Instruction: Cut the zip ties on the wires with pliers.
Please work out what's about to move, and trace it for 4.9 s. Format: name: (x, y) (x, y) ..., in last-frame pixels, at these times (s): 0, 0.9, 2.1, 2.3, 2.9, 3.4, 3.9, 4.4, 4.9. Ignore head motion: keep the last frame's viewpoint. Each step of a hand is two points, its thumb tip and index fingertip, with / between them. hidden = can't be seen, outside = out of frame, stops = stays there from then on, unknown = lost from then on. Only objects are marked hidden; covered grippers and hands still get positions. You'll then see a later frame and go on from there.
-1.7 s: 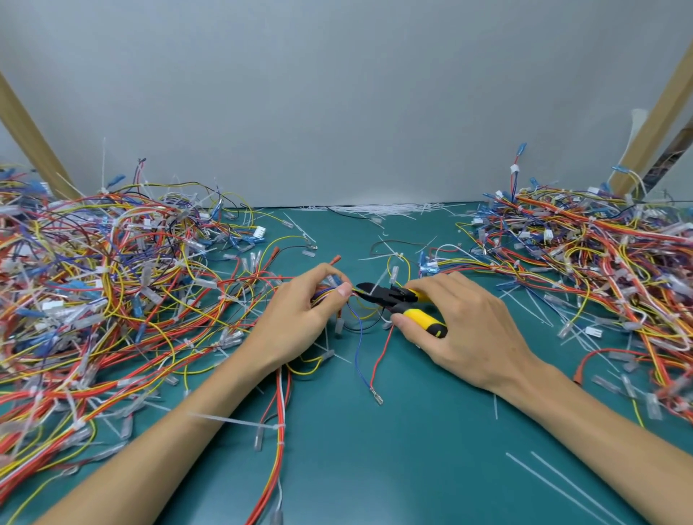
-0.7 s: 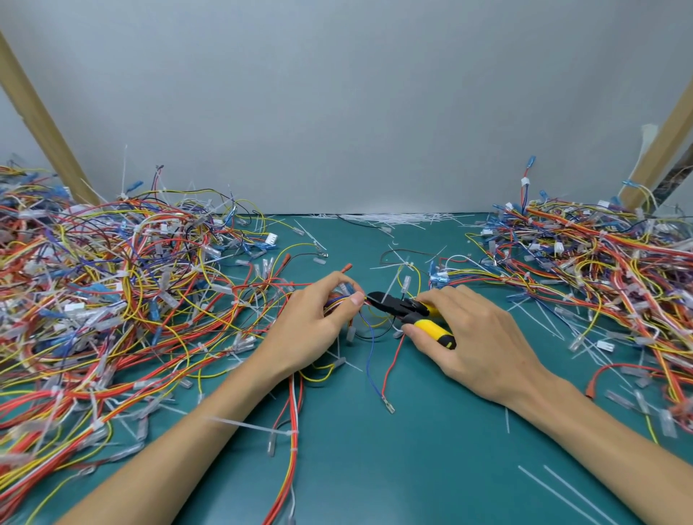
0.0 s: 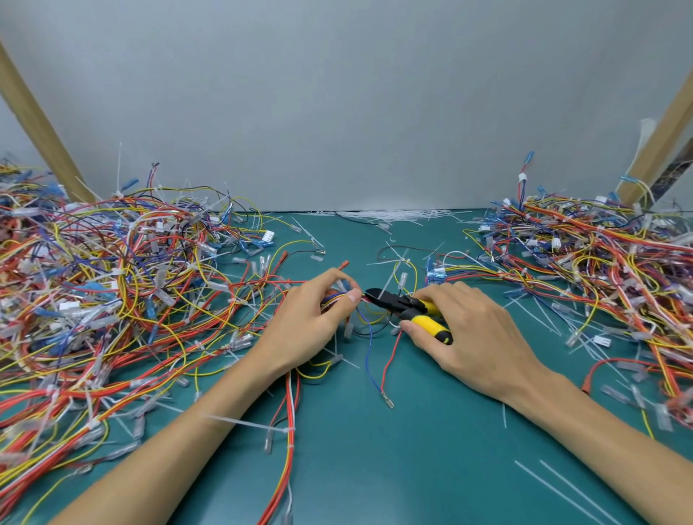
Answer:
yellow-handled cutting pliers: (409, 310) (410, 310) (423, 301) (423, 300) (420, 304) (420, 308) (416, 308) (422, 303) (422, 301)
zip-tied red and yellow wire bundle: (301, 351) (300, 354) (296, 354) (305, 360) (311, 369) (305, 346) (322, 354) (344, 360) (366, 364)
left hand: (358, 289)/(357, 297) (358, 290)/(359, 297) (357, 295)/(364, 318) (356, 294)/(354, 306) (365, 297)/(359, 299) (354, 286)/(365, 311) (364, 290)/(374, 313) (374, 295)/(381, 314) (382, 300)/(394, 314)
right hand: (406, 324)/(416, 308) (403, 325)/(411, 301) (413, 313)/(422, 294) (414, 312)/(428, 300) (411, 316)/(429, 304) (410, 321)/(427, 307) (410, 319)/(416, 297) (413, 314)/(421, 303) (414, 314)/(424, 298)

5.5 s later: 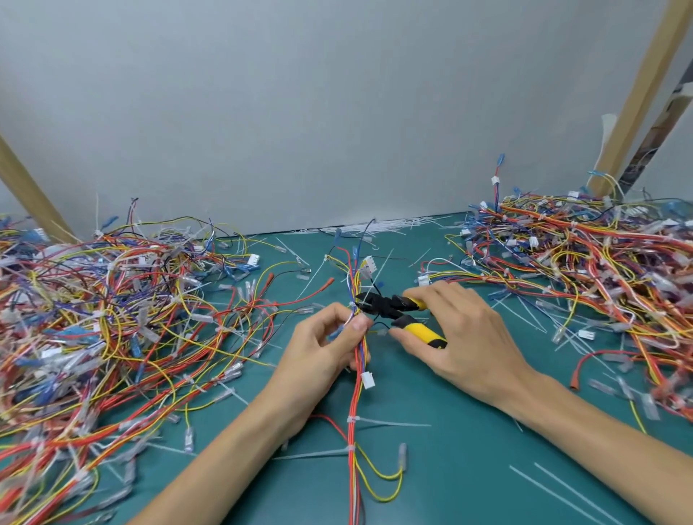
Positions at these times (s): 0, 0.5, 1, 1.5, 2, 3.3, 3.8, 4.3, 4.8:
yellow-handled cutting pliers: (403, 314) (403, 317) (402, 318) (406, 319) (408, 316) (450, 275) (447, 275) (465, 272) (457, 280)
zip-tied red and yellow wire bundle: (356, 390) (356, 386) (357, 387) (353, 391) (353, 389) (340, 372) stops
left hand: (370, 321)/(365, 337) (367, 319)/(370, 334) (357, 323)/(375, 335) (360, 321)/(378, 335) (360, 320)/(378, 333) (363, 330)/(347, 287) (348, 334)/(350, 303) (353, 332)/(346, 290) (335, 357)/(352, 291)
right hand: (394, 331)/(405, 301) (391, 332)/(406, 307) (396, 332)/(406, 307) (396, 332)/(424, 328) (393, 325)/(425, 327) (437, 298)/(431, 286) (435, 296)/(425, 281) (454, 269)/(437, 273) (451, 275)/(432, 295)

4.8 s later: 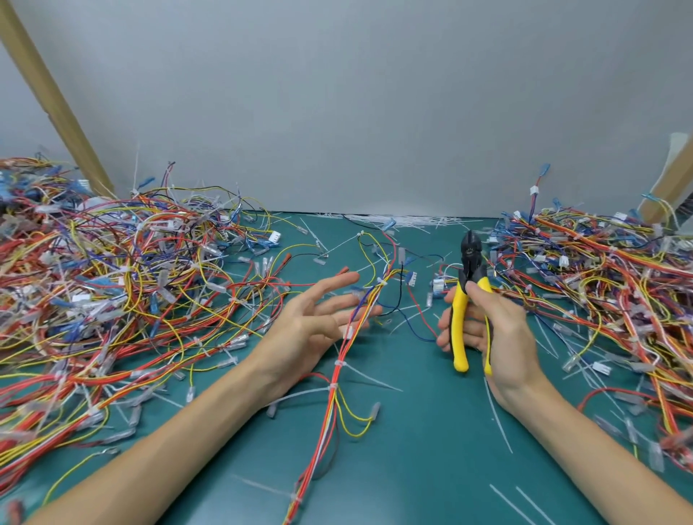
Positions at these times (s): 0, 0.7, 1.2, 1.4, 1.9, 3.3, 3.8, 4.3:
zip-tied red and yellow wire bundle: (339, 364) (338, 366) (346, 369) (350, 371) (349, 367) (338, 353) (337, 347) (345, 350)
left hand: (336, 346)/(364, 284) (359, 311)/(363, 282) (354, 328)/(365, 286) (349, 334)/(367, 282) (364, 327)/(353, 293) (376, 311)/(363, 321) (357, 292)/(357, 316) (365, 302)/(358, 311)
right hand: (467, 284)/(444, 300) (453, 288)/(433, 305) (454, 287)/(436, 305) (455, 287)/(437, 305) (452, 288)/(437, 307) (465, 283)/(443, 296) (468, 284)/(446, 296) (463, 286)/(443, 297)

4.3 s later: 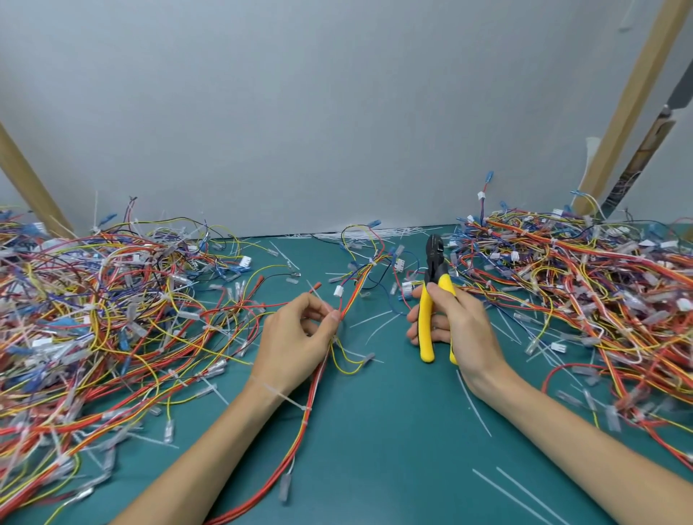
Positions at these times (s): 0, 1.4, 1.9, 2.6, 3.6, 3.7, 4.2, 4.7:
yellow-handled cutting pliers: (436, 289) (437, 286) (410, 289) (411, 283) (394, 305) (393, 305) (386, 315) (385, 317)
zip-tied red and yellow wire bundle: (323, 360) (357, 350) (350, 344) (345, 345) (332, 346) (333, 348) (342, 359) (345, 362)
left hand: (338, 312)/(332, 321) (360, 317)/(360, 324) (342, 301)/(343, 314) (337, 302)/(353, 316) (325, 296)/(336, 316) (326, 298)/(339, 316) (345, 310)/(353, 316) (354, 314)/(357, 324)
right hand: (426, 286)/(410, 298) (437, 279)/(411, 289) (400, 303)/(404, 273) (409, 291)/(405, 300) (385, 333)/(395, 296) (384, 333)/(394, 297) (378, 341)/(382, 306) (381, 341)/(382, 317)

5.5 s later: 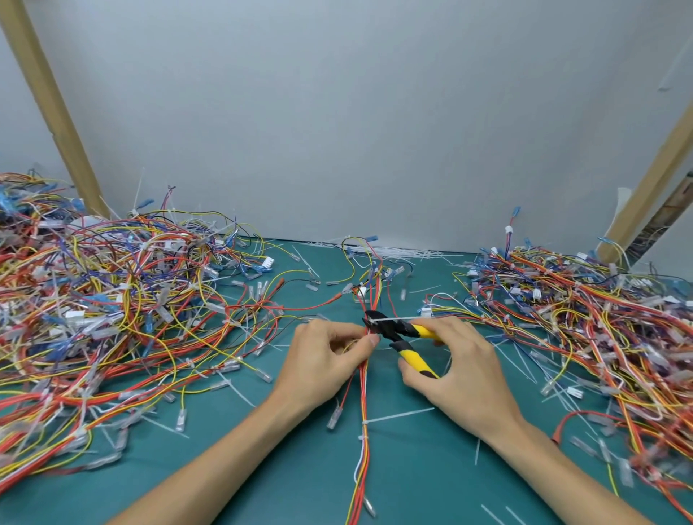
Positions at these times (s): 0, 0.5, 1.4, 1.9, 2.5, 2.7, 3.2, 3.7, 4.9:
yellow-handled cutting pliers: (405, 338) (407, 339) (407, 330) (409, 332) (407, 333) (408, 333) (408, 334) (406, 335) (393, 328)
zip-tied red and yellow wire bundle: (364, 375) (365, 375) (364, 372) (362, 372) (361, 372) (362, 372) (363, 371) (343, 379) (334, 389)
left hand: (376, 332)/(368, 354) (377, 334)/(374, 351) (373, 328)/(377, 342) (373, 330)/(378, 337) (372, 327)/(375, 336) (372, 329)/(375, 338) (372, 327)/(379, 339) (366, 324)/(355, 352) (355, 325)/(353, 353)
right hand: (403, 365)/(403, 324) (402, 363)/(404, 338) (397, 351)/(404, 316) (402, 354)/(410, 320) (401, 358)/(410, 325) (402, 358)/(409, 326) (398, 356)/(407, 330) (401, 346)/(405, 342) (397, 349)/(408, 325)

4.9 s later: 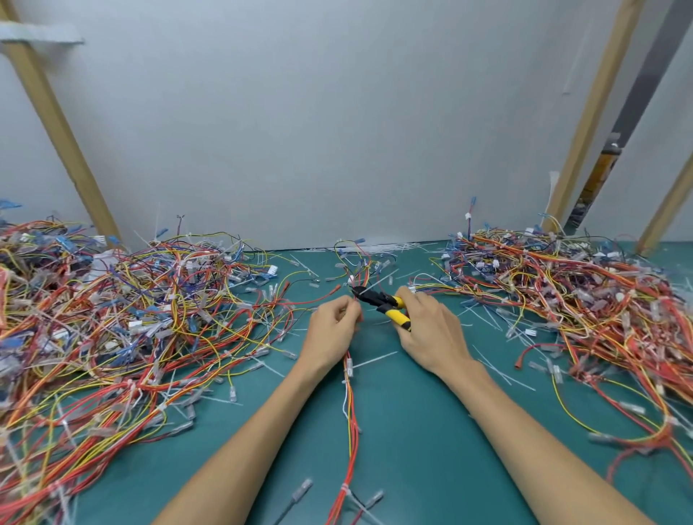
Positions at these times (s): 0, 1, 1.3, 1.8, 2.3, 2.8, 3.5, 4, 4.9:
right hand: (392, 321)/(398, 301) (387, 314)/(400, 309) (390, 315)/(401, 305) (393, 319)/(401, 306) (391, 322)/(399, 306) (393, 322)/(405, 314) (393, 322)/(404, 313) (396, 323)/(406, 315) (394, 326)/(400, 304)

